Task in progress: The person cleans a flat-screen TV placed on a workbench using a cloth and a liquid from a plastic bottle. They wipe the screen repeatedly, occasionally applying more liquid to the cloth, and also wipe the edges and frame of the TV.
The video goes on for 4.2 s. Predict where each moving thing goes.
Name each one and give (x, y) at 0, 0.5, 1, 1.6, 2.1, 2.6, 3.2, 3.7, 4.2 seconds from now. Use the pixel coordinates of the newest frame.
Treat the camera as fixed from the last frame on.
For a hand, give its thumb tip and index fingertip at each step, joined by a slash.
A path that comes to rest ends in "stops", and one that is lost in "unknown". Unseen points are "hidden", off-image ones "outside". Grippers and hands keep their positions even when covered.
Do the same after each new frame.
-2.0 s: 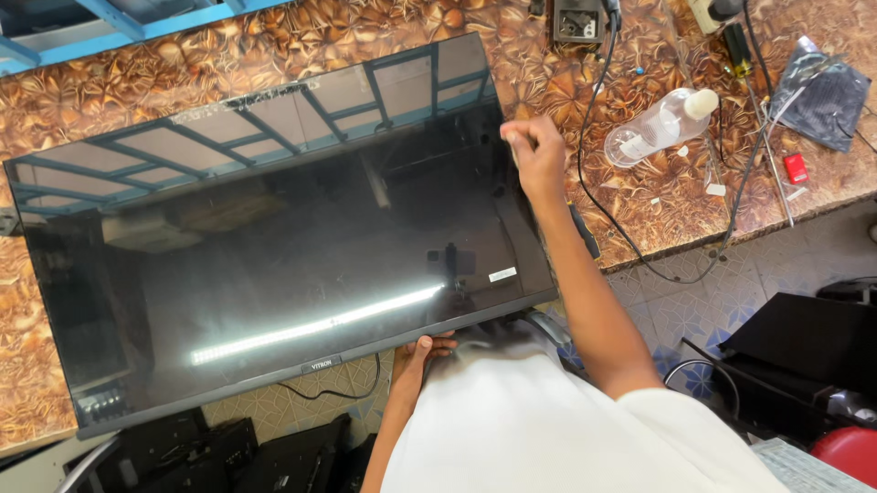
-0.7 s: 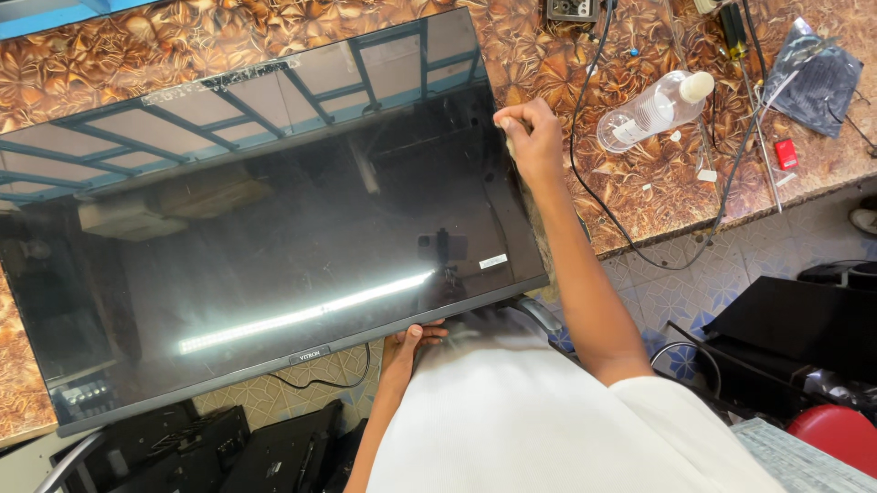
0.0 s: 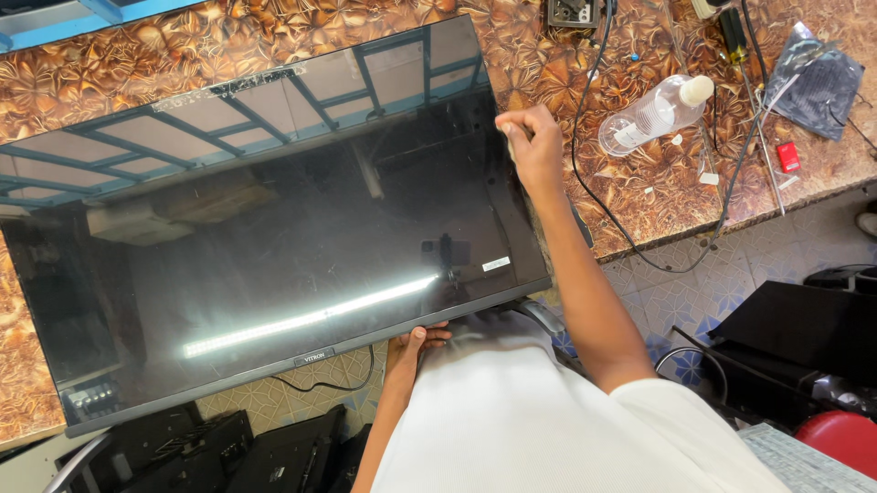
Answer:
black flat-screen TV: (267, 225) (267, 225) (266, 228) (269, 228) (269, 227) (272, 227) (278, 220) (282, 217) (286, 218)
beige cleaning cloth: (513, 142) (507, 126) (526, 169) (515, 145) (508, 123) (506, 124) hidden hidden hidden
left hand: (424, 331)/(444, 329) (423, 333)/(444, 337) (425, 333)/(447, 335) (425, 332)/(445, 335) (423, 331)/(444, 334) (422, 331)/(445, 334) (332, 360)/(355, 352) (327, 360)/(365, 362) (306, 375)/(338, 342)
right hand: (507, 131)/(499, 126) (503, 114)/(493, 110) (505, 152)/(499, 152) (497, 119)/(507, 124) (491, 98)/(499, 104) (493, 105)/(502, 110) (492, 93)/(500, 95) (495, 95)/(504, 100) (497, 99)/(508, 107)

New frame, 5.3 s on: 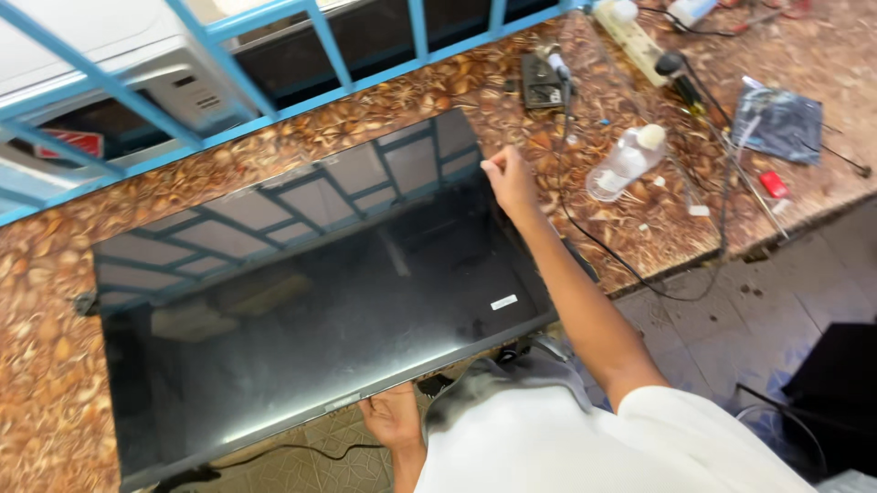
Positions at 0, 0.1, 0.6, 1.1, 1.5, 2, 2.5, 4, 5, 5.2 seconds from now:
beige cleaning cloth: hidden hidden (503, 188) (502, 191) (516, 220) (511, 208) (522, 228) (555, 281) (542, 273) (542, 275)
right hand: (485, 167)/(493, 172) (487, 168)/(496, 175) (489, 167)/(497, 172) (486, 179)/(494, 178) (493, 189)/(502, 188) (484, 167)/(491, 169) (497, 188)/(505, 196) (539, 247)/(536, 244) (511, 231)/(507, 227) (514, 233)/(507, 230)

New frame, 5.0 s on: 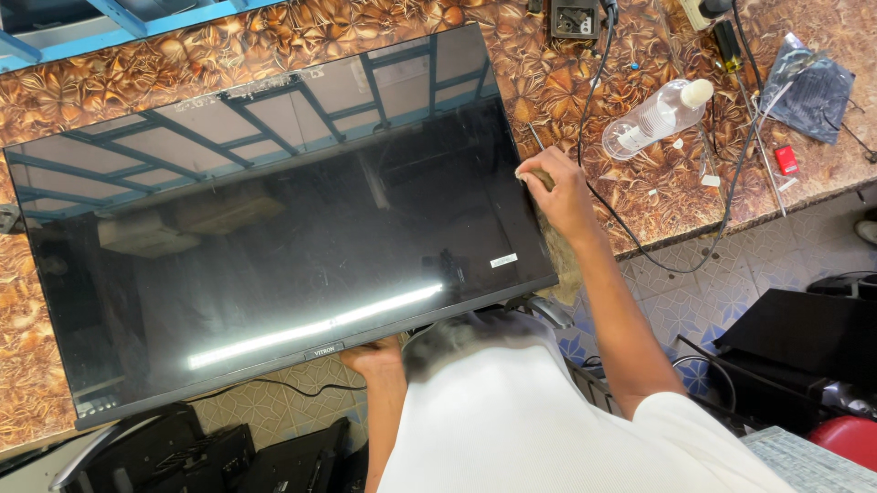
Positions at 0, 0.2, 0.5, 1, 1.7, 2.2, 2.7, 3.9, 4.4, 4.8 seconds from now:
beige cleaning cloth: (554, 236) (554, 237) (553, 233) (553, 233) (550, 234) (554, 246) (537, 193) (561, 236) stops
clear plastic bottle: (656, 119) (656, 119) (656, 119) (656, 119) (656, 119) (656, 119) (656, 119) (598, 142) (577, 192) (578, 198)
right hand: (523, 183)/(520, 178) (525, 185)/(519, 182) (519, 172)/(516, 171) (519, 177)/(518, 174) (523, 177)/(521, 175) (523, 190)/(521, 188) (514, 150)/(513, 147) (589, 193)/(621, 135) (589, 230)/(594, 177) (590, 235)/(595, 180)

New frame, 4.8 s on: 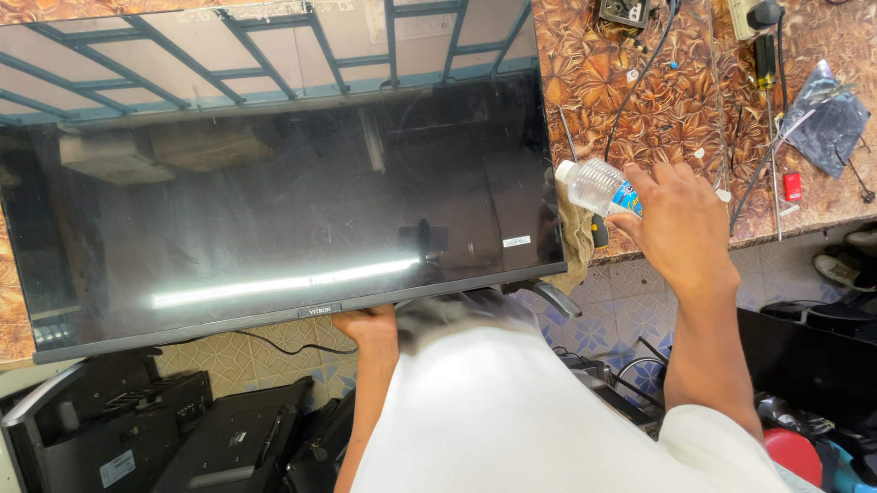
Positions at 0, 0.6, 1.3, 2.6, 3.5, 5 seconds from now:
black flat-screen TV: (269, 170) (268, 169) (273, 172) (282, 165) (300, 166) (279, 169)
beige cleaning cloth: (575, 233) (575, 233) (575, 233) (575, 233) (570, 238) (567, 182)
clear plastic bottle: (608, 192) (605, 167) (597, 136) (747, 123) (719, 132) (719, 132)
right hand: (613, 231)/(631, 176) (607, 205)/(631, 160) (592, 171)/(622, 123) (722, 147)/(770, 129) (551, 195)/(554, 192) (553, 129)/(551, 120)

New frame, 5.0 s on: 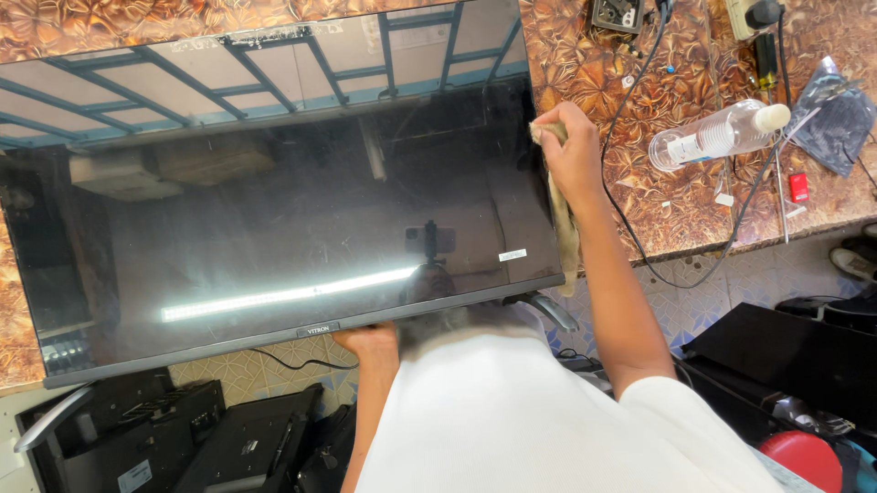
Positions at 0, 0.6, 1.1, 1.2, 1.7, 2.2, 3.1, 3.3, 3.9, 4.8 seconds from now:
beige cleaning cloth: (558, 194) (547, 156) (547, 151) (545, 153) (550, 155) (554, 155) (556, 158) (556, 165) (551, 175) (555, 181)
right hand: (542, 141)/(540, 132) (539, 115)/(538, 108) (537, 97)/(536, 95) (539, 110)/(538, 108) (540, 107)/(540, 107) (545, 114)/(541, 110) (540, 108)/(538, 103) (544, 125)/(543, 119) (551, 143)/(549, 142) (537, 137)/(533, 129)

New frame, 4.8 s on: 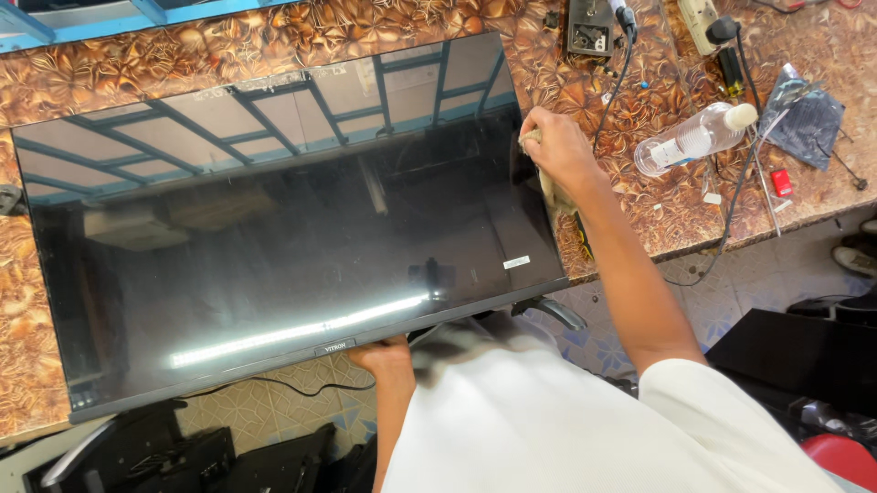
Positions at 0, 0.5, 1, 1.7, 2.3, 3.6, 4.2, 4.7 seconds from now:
beige cleaning cloth: (551, 189) (551, 181) (544, 177) (543, 173) (547, 184) (550, 171) stops
right hand: (530, 151)/(526, 144) (527, 141)/(523, 135) (526, 137)/(524, 134) (528, 132)/(527, 129) (530, 146)/(533, 141) (549, 129)/(544, 127) (525, 140)/(532, 142) (532, 142)/(532, 136)

